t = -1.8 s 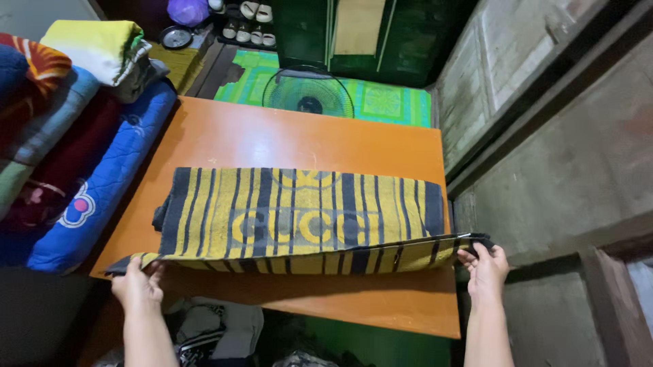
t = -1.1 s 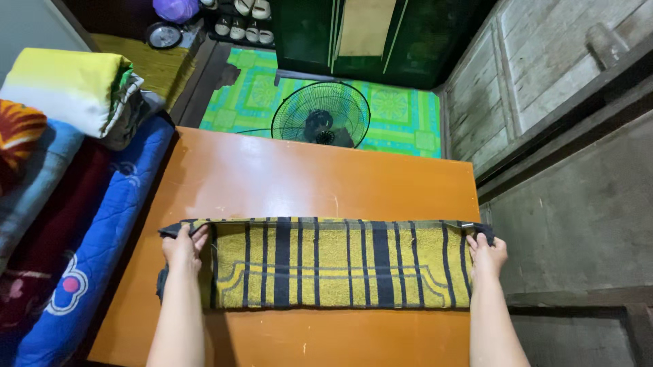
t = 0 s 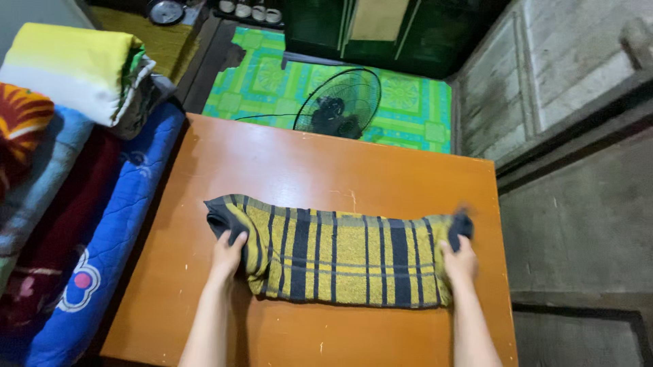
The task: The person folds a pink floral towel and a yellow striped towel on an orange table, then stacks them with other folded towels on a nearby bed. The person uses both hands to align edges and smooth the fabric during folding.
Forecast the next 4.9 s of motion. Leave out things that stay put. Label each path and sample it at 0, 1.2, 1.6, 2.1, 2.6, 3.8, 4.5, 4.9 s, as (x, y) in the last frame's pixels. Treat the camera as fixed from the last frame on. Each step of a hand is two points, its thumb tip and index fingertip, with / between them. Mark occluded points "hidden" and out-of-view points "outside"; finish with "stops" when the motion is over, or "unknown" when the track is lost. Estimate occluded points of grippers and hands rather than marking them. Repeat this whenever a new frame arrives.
yellow and navy striped towel: (342, 255) (337, 246) (325, 250) (334, 249) (361, 274) (347, 295) (340, 289) (356, 204)
left hand: (244, 235)/(238, 231) (272, 228)/(251, 204) (227, 323)/(184, 329) (287, 308)/(289, 310) (309, 322)/(329, 303) (222, 355)/(239, 342) (234, 295)/(244, 289) (242, 131)/(249, 128)
right hand: (444, 243)/(461, 237) (474, 251)/(477, 241) (434, 269)/(437, 264) (428, 274)/(423, 262) (500, 363)/(489, 331) (502, 339)/(479, 332) (471, 315)/(448, 311) (518, 150)/(499, 140)

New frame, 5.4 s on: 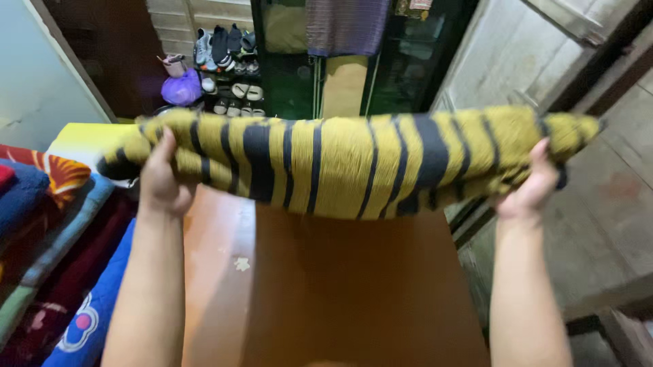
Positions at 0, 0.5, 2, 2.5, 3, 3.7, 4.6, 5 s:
yellow and navy striped towel: (342, 163) (325, 305) (325, 317) (318, 290) (321, 255) (321, 254) (319, 316) (314, 322)
left hand: (168, 130)/(190, 118) (190, 361)/(196, 355) outside (148, 290)/(150, 283) (184, 229)/(176, 220) (258, 282)/(249, 263) outside/(204, 353) (210, 349)/(207, 333)
right hand: (547, 141)/(523, 121) (469, 360)/(455, 350) outside (509, 305)/(515, 293) (470, 230)/(476, 217) (393, 273)/(400, 254) (407, 360)/(415, 336) (388, 329)/(390, 312)

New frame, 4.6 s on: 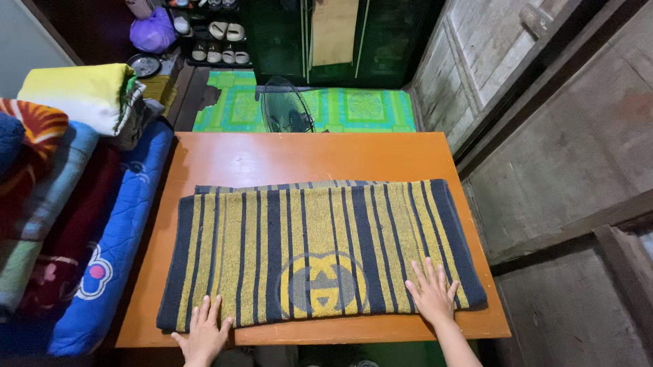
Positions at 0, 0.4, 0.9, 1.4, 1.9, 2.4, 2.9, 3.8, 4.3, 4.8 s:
yellow and navy striped towel: (321, 253) (318, 258) (317, 247) (317, 240) (319, 235) (319, 236) (322, 242) (320, 244) (319, 245) (317, 236)
left hand: (229, 318)/(216, 297) (221, 293)/(215, 280) (240, 225)/(249, 206) (233, 216)/(241, 205) (193, 220)/(198, 212) (204, 201)/(201, 184) (285, 256)/(277, 235) (178, 312)/(160, 298) (289, 235)/(290, 226) (311, 198)/(315, 188)
right hand: (407, 282)/(414, 260) (388, 257)/(389, 242) (378, 205)/(375, 191) (380, 200)/(378, 192) (436, 204)/(434, 197) (428, 185)/(433, 175) (362, 235)/(364, 217) (415, 266)/(427, 249) (420, 262)/(430, 245) (432, 254)/(437, 234)

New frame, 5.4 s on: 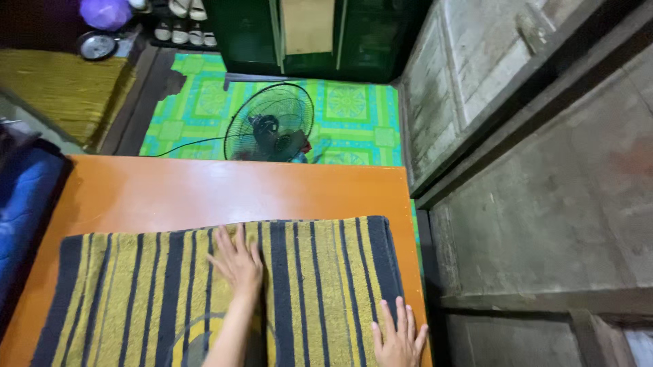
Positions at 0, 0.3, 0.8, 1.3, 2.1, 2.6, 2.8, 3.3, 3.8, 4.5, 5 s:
yellow and navy striped towel: (227, 296) (237, 300) (242, 303) (247, 289) (244, 281) (249, 275) (252, 282) (252, 290) (254, 298) (253, 290) (245, 294)
left hand: (253, 242)/(238, 225) (243, 289)/(226, 272) (242, 294)/(225, 273) (165, 269)/(148, 251) (123, 255)/(108, 243) (187, 279)/(165, 261) (196, 308)/(171, 293) (179, 317)/(154, 305) (121, 357)/(93, 347) (137, 296)/(122, 276) (133, 277)/(111, 258)
right hand: (376, 325)/(385, 300) (389, 307)/(401, 288) (288, 282)/(293, 256) (307, 267)/(316, 242) (344, 238)/(365, 223) (346, 231)/(366, 217) (346, 229)/(365, 215) (350, 234)/(362, 216) (328, 318)/(344, 290) (329, 308)/(349, 284) (332, 319)/(348, 296)

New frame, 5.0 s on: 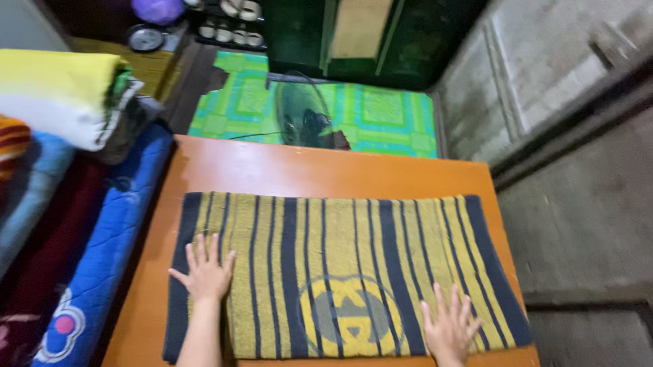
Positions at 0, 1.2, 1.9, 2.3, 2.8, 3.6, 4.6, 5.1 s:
yellow and navy striped towel: (340, 275) (340, 278) (341, 275) (346, 274) (360, 282) (330, 271) (335, 271) (341, 282)
left hand: (232, 254)/(212, 235) (329, 329)/(310, 309) (288, 337)/(260, 339) (226, 338)/(239, 325) (143, 313)/(155, 298) (251, 270)/(236, 247) (183, 327)/(151, 310) (266, 298)/(256, 274)
right hand: (424, 304)/(439, 283) (468, 314)/(490, 293) (480, 316)/(504, 298) (499, 303)/(488, 302) (590, 296)/(570, 284) (450, 276)/(459, 260) (449, 308)/(465, 287) (366, 321)/(379, 290)

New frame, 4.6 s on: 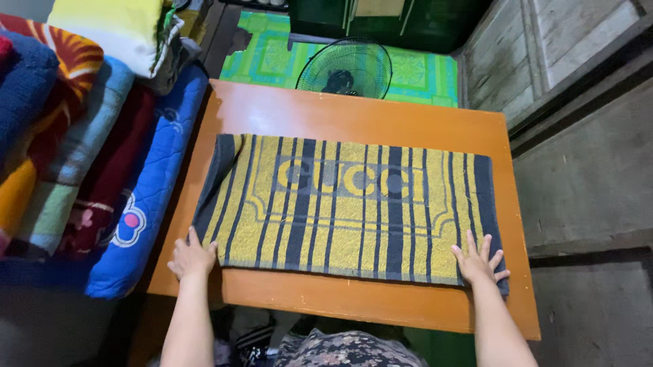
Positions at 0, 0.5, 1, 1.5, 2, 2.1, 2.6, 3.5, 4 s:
yellow and navy striped towel: (349, 207) (353, 216) (350, 212) (344, 194) (346, 202) (344, 203) (352, 200) (347, 211) (341, 209)
left hand: (215, 244)/(188, 228) (286, 225)/(278, 205) (262, 193)/(247, 175) (269, 150)/(244, 133) (258, 143)/(239, 129) (269, 147)/(253, 132) (368, 220)/(362, 197) (314, 252)/(297, 237) (304, 267)/(288, 272)
right hand: (452, 247)/(469, 231) (375, 250)/(388, 226) (374, 251)/(386, 225) (376, 242)/(388, 220) (375, 254)/(387, 231) (375, 254)/(387, 230) (383, 247)/(391, 223) (473, 244)/(481, 224) (493, 268)/(503, 266)

